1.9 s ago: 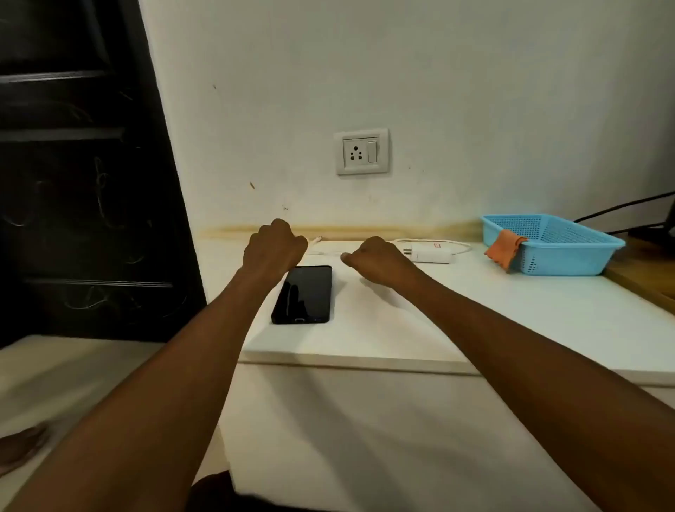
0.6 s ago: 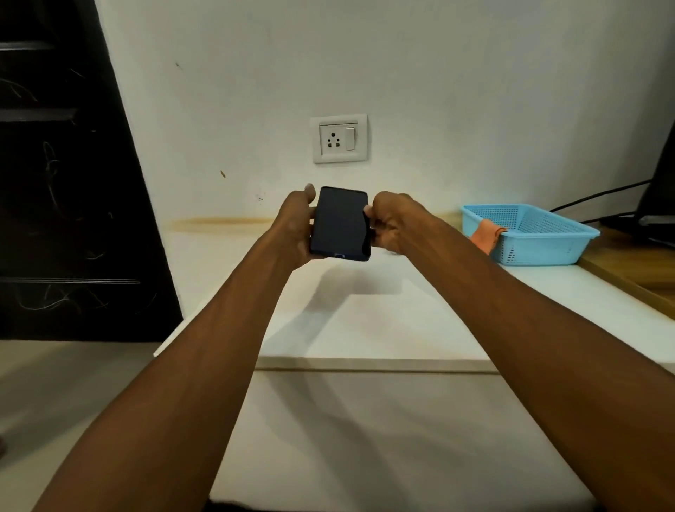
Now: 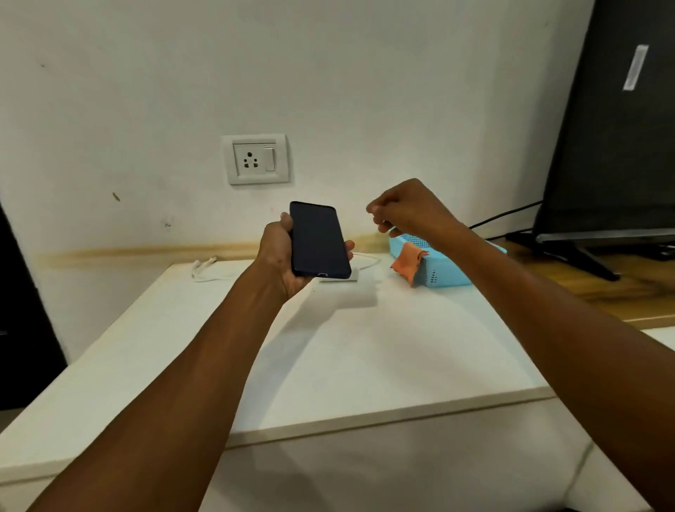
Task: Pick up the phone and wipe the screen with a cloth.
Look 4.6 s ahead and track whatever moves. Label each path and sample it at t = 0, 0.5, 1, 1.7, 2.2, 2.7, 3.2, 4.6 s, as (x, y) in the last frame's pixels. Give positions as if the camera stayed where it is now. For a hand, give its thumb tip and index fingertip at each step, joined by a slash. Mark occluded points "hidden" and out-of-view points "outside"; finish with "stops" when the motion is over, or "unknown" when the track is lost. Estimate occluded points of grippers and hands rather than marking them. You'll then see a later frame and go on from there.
black smartphone: (319, 240) (327, 241) (335, 257) (339, 270) (328, 275) (331, 269) (322, 267) (323, 228)
orange cloth: (408, 262) (404, 266) (405, 212) (325, 214) (331, 228) (325, 225) (317, 226) (334, 248)
left hand: (289, 216)/(332, 224) (292, 212)/(342, 226) (296, 219)/(351, 239) (308, 227)/(355, 241) (284, 219)/(346, 243) (282, 219)/(342, 236) (279, 219)/(332, 237) (273, 211)/(330, 232)
right hand: (373, 210)/(370, 211) (423, 275)/(399, 261) (418, 205)/(412, 211) (341, 224)/(330, 227) (316, 244)/(307, 231) (331, 249)/(336, 222) (320, 253)/(327, 224) (311, 283)/(314, 244)

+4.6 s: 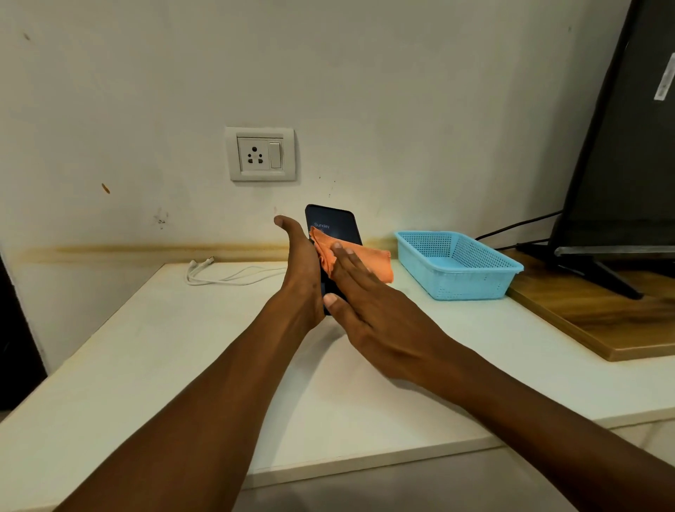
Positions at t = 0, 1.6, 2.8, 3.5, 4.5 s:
black smartphone: (336, 232) (335, 248) (335, 262) (334, 266) (341, 251)
orange cloth: (356, 257) (359, 289) (329, 196) (349, 217) (361, 295)
left hand: (283, 211)/(342, 236) (295, 214)/(348, 223) (309, 214)/(351, 219) (314, 220)/(360, 235) (304, 219)/(349, 234)
right hand: (326, 294)/(328, 250) (357, 342)/(337, 286) (333, 226)/(340, 191) (340, 255)/(335, 214) (349, 356)/(340, 295)

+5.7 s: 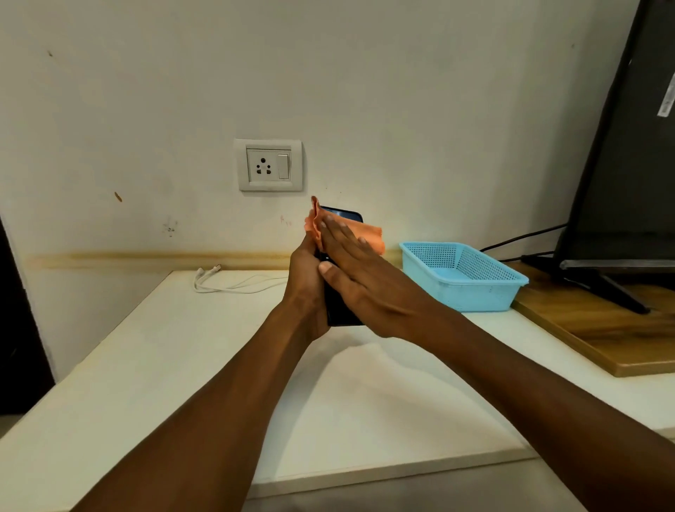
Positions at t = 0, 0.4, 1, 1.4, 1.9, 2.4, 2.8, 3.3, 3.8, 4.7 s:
black smartphone: hidden (338, 278) (333, 266) (333, 282) (334, 236) (342, 255) (340, 256) (337, 258) (335, 261) (245, 321)
orange cloth: (348, 229) (344, 213) (342, 226) (352, 247) (345, 260) (358, 289) (355, 291) (354, 313) (349, 300) (333, 327)
right hand: (322, 262)/(315, 224) (328, 242)/(326, 213) (333, 265)/(332, 225) (336, 289)/(327, 245) (346, 309)/(346, 259) (358, 338)/(339, 289) (367, 347)/(362, 290) (338, 378)/(345, 314) (334, 361)/(316, 301) (358, 359)/(346, 321)

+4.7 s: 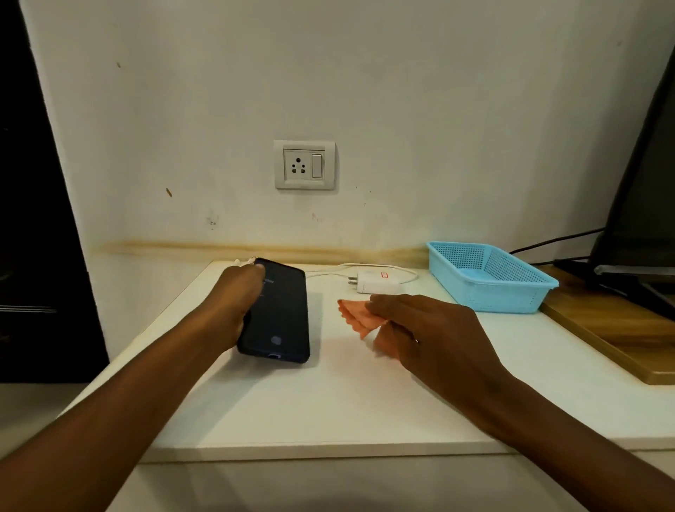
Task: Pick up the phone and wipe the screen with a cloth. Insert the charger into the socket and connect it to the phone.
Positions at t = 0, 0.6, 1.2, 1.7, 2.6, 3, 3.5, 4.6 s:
black smartphone: (277, 309) (276, 337) (279, 354) stops
orange cloth: (361, 318) (358, 352) (359, 355) (377, 350) stops
white charger adapter: (379, 282) (379, 282) (379, 282) (375, 281) (351, 239) (310, 197) (295, 184) (295, 174)
left hand: (264, 270)/(270, 276) (249, 292)/(245, 311) (258, 316)/(250, 320) (313, 265)/(312, 250) (332, 251)/(342, 233) (297, 207)/(303, 188) (289, 195)/(289, 173) (288, 183)/(290, 168)
right hand: (383, 348)/(373, 312) (371, 354)/(350, 328) (360, 339)/(354, 330) (381, 294)/(376, 261) (340, 248)/(347, 236) (313, 212)/(314, 182) (305, 197)/(307, 175) (307, 184)/(305, 165)

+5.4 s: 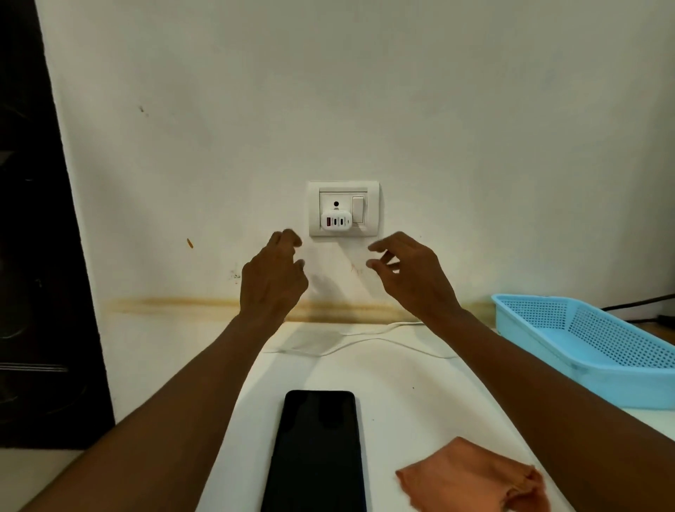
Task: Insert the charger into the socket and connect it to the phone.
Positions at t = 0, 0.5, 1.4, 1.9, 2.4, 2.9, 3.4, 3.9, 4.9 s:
white charging cable: (364, 338) (334, 340) (342, 327) (347, 309) (353, 314) (362, 315) (363, 318) (353, 299) (397, 320)
left hand: (298, 261)/(297, 243) (281, 323)/(259, 326) (302, 246)/(303, 249) (324, 223)/(323, 230) (334, 221)/(333, 232) (344, 221)/(343, 234) (267, 274)/(264, 287) (261, 334)/(247, 334) (362, 364)/(309, 374)
right hand: (370, 261)/(371, 251) (350, 322)/(354, 314) (343, 285)/(348, 274) (346, 258)/(345, 245) (359, 262)/(351, 259) (357, 263)/(354, 257) (383, 264)/(390, 281) (356, 302)/(366, 316) (367, 356)/(363, 347)

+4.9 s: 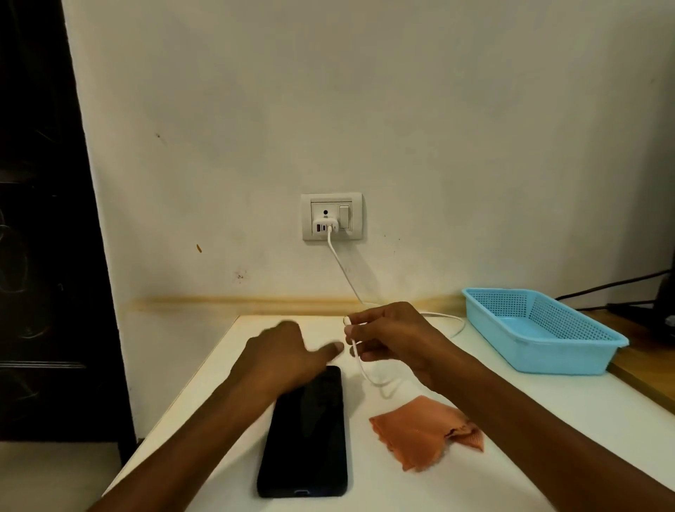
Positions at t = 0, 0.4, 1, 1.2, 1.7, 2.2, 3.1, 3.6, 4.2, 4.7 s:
black smartphone: (306, 433) (308, 435) (290, 319) (306, 313) (306, 302) (310, 300) (314, 284) (319, 284) (320, 281) (319, 290)
white charging cable: (371, 305) (400, 313) (402, 314) (400, 316) (399, 317) (401, 317) (413, 317) (409, 316) stops
left hand: (344, 341)/(302, 352) (351, 388)/(310, 383) (287, 289)/(286, 292) (292, 279)/(300, 277) (277, 247)/(306, 262) (274, 233)/(310, 253) (263, 242)/(343, 249) (270, 244)/(351, 256) (273, 242)/(349, 250) (270, 248)/(339, 255)
right hand: (347, 334)/(345, 328) (374, 365)/(363, 356) (369, 350)/(363, 350) (360, 340)/(352, 342) (366, 338)/(347, 352) (363, 346)/(351, 365) (362, 334)/(342, 359) (365, 341)/(356, 366) (360, 345)/(351, 373) (351, 346)/(342, 367)

